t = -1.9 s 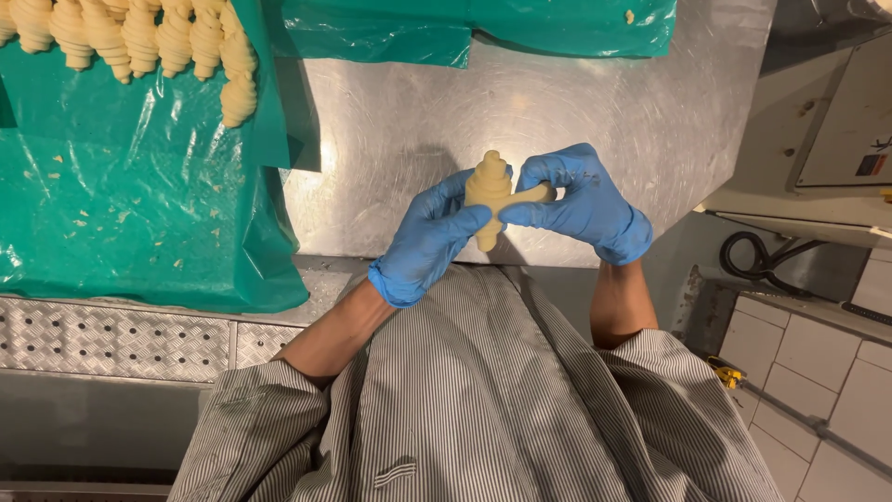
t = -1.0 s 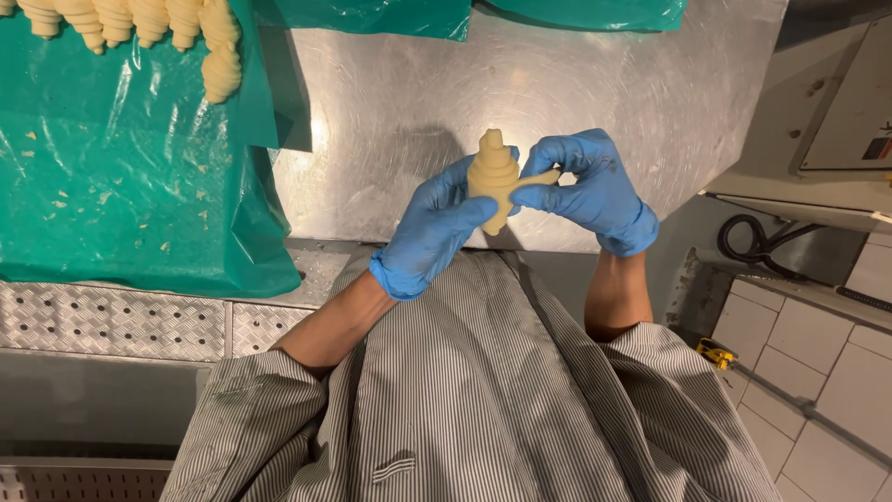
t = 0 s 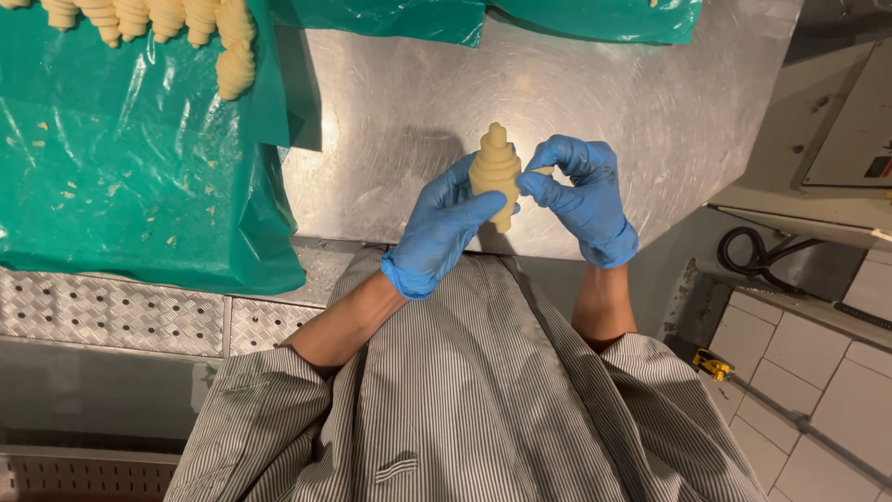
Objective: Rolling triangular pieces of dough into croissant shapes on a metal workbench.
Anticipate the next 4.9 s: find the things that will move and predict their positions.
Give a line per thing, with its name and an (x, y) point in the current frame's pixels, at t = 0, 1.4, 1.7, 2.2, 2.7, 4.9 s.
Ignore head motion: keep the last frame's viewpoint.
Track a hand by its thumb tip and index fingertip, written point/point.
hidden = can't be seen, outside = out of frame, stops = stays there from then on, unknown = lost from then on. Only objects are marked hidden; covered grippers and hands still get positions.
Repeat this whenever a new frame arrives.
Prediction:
rolled dough croissant: (495, 173) (222, 66) (212, 38) stops
croissant dough piece: hidden outside outside outside outside (397, 150)
left hand: (493, 198)/(499, 156) (232, 86)/(206, 40) (239, 85)/(202, 55) (427, 169)/(431, 146) (366, 96)/(367, 82) (357, 148)/(381, 135)
right hand: (520, 182)/(532, 180) (503, 131)/(507, 107) outside outside outside outside

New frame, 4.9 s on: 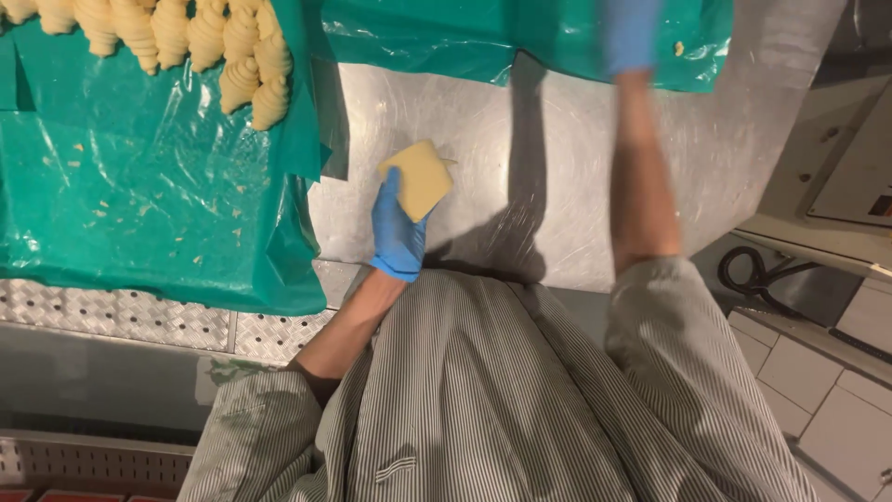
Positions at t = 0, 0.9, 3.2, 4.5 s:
croissant dough piece: (420, 179) (456, 182) (469, 150) (464, 149)
left hand: (380, 176)/(402, 163) (424, 238)/(428, 234) (465, 255)/(465, 214) (461, 251)/(458, 202)
right hand: outside (453, 163)/(444, 158) (495, 86)/(517, 50) (453, 239)/(471, 197)

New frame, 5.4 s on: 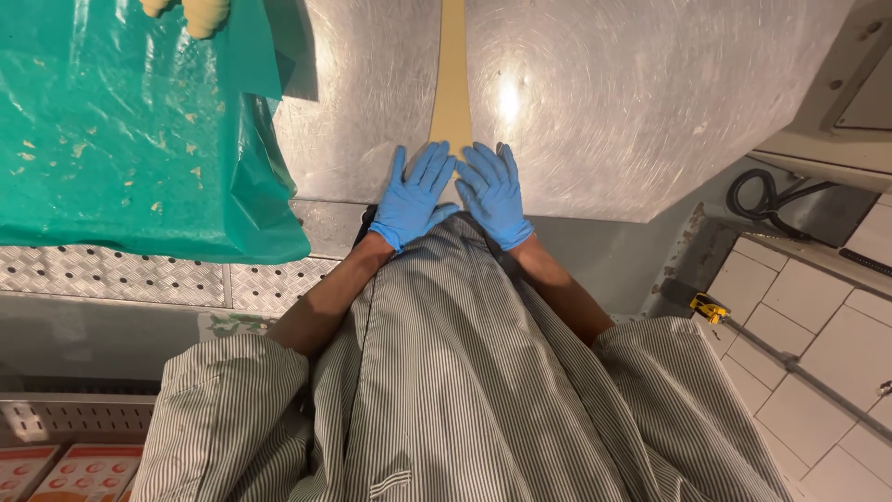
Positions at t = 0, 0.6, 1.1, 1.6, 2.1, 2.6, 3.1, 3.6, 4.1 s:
croissant dough piece: (450, 112) (450, 115) (449, 118) (452, 121) (454, 122) (463, 117) (500, 174) (504, 196) (510, 188)
left hand: (458, 209)/(448, 155) (442, 173)/(449, 152) (441, 169)/(447, 143) (444, 164)/(449, 136) (445, 156)/(452, 128) (455, 138)/(469, 98) (477, 177)/(490, 146) (490, 212)/(502, 179) (491, 203)/(507, 168)
right hand: (457, 185)/(458, 157) (457, 175)/(459, 155) (455, 169)/(455, 144) (455, 165)/(457, 138) (454, 157)/(456, 131) (466, 144)/(493, 96) (503, 182)/(507, 158) (514, 211)/(517, 190) (527, 203)/(545, 194)

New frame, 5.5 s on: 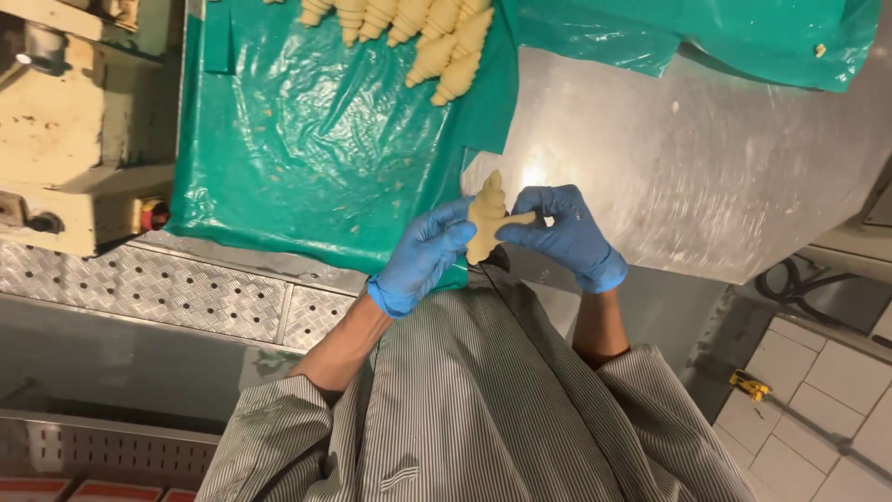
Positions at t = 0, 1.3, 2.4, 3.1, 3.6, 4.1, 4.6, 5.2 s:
croissant dough piece: (486, 218) outside outside (25, 119) outside outside outside outside
tray lined with green plastic: (334, 98) (334, 98) (334, 98) (334, 98) (334, 98) (334, 98) (334, 98) outside
left hand: (469, 229)/(482, 198) (238, 200)/(275, 151) (226, 208)/(253, 145) (238, 179)/(266, 137) (392, 48)/(384, 8) outside outside (203, 154)/(212, 161)
right hand: (502, 232)/(517, 224) (303, 193)/(322, 179) (282, 181)/(301, 169) (289, 139)/(296, 122) (567, 55)/(591, 39) outside outside outside

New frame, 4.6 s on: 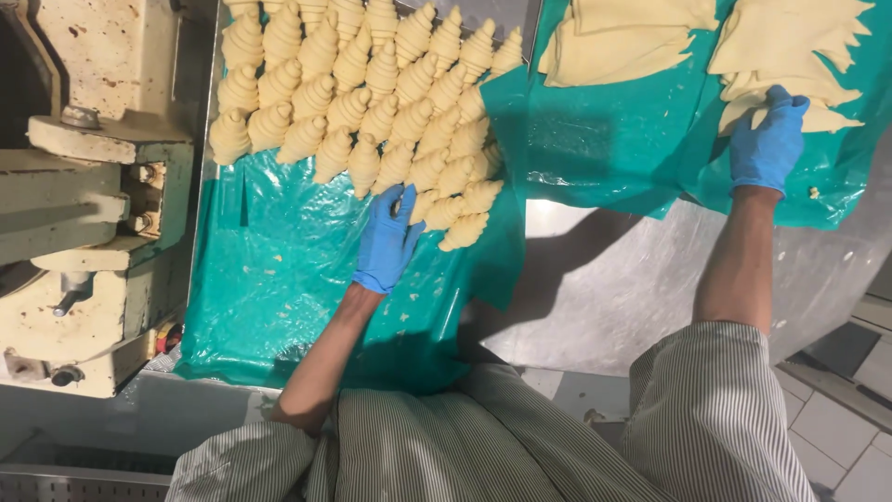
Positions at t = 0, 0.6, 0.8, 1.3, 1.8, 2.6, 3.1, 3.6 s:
croissant dough piece: (420, 208) (354, 227) (354, 227) (354, 227) hidden hidden hidden hidden
croissant dough piece: (808, 119) (786, 117) (816, 118) (724, 329) (312, 379) (352, 457) (505, 350) (515, 304)
tray lined with green plastic: (348, 202) (335, 193) (338, 178) (374, 111) (373, 221) stops
left hand: (422, 226)/(411, 184) (230, 364)/(238, 356) (259, 353)/(257, 345) (308, 291)/(303, 279) (175, 369)/(284, 385) outside/(356, 479) (493, 394)/(497, 379) (510, 395)/(520, 349)
right hand: (744, 120)/(771, 92) (760, 118)/(763, 112) (823, 137)/(832, 122) (729, 406)/(741, 397) (267, 485)/(245, 468) (346, 470)/(312, 468) (528, 354)/(524, 330) (539, 303)/(530, 292)

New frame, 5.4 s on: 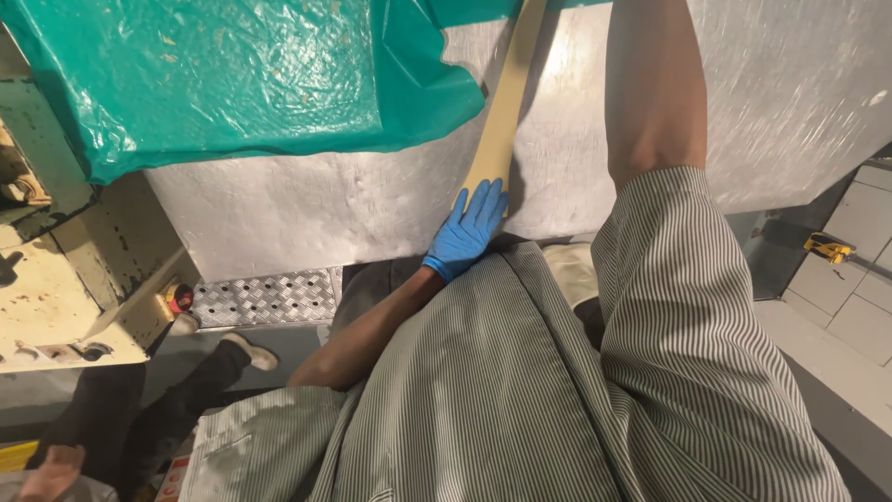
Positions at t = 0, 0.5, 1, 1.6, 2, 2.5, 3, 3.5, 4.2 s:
croissant dough piece: (499, 132) (494, 156) (488, 158) (486, 156) (483, 156) (483, 148) (481, 143) (479, 142) (491, 156)
left hand: (486, 222)/(501, 193) (467, 267)/(468, 216) (467, 262)/(471, 207) (470, 260)/(476, 198) (475, 257)/(472, 193) (479, 235)/(475, 177) (463, 196)/(473, 174) (465, 191)/(470, 163) (479, 171)/(499, 128)

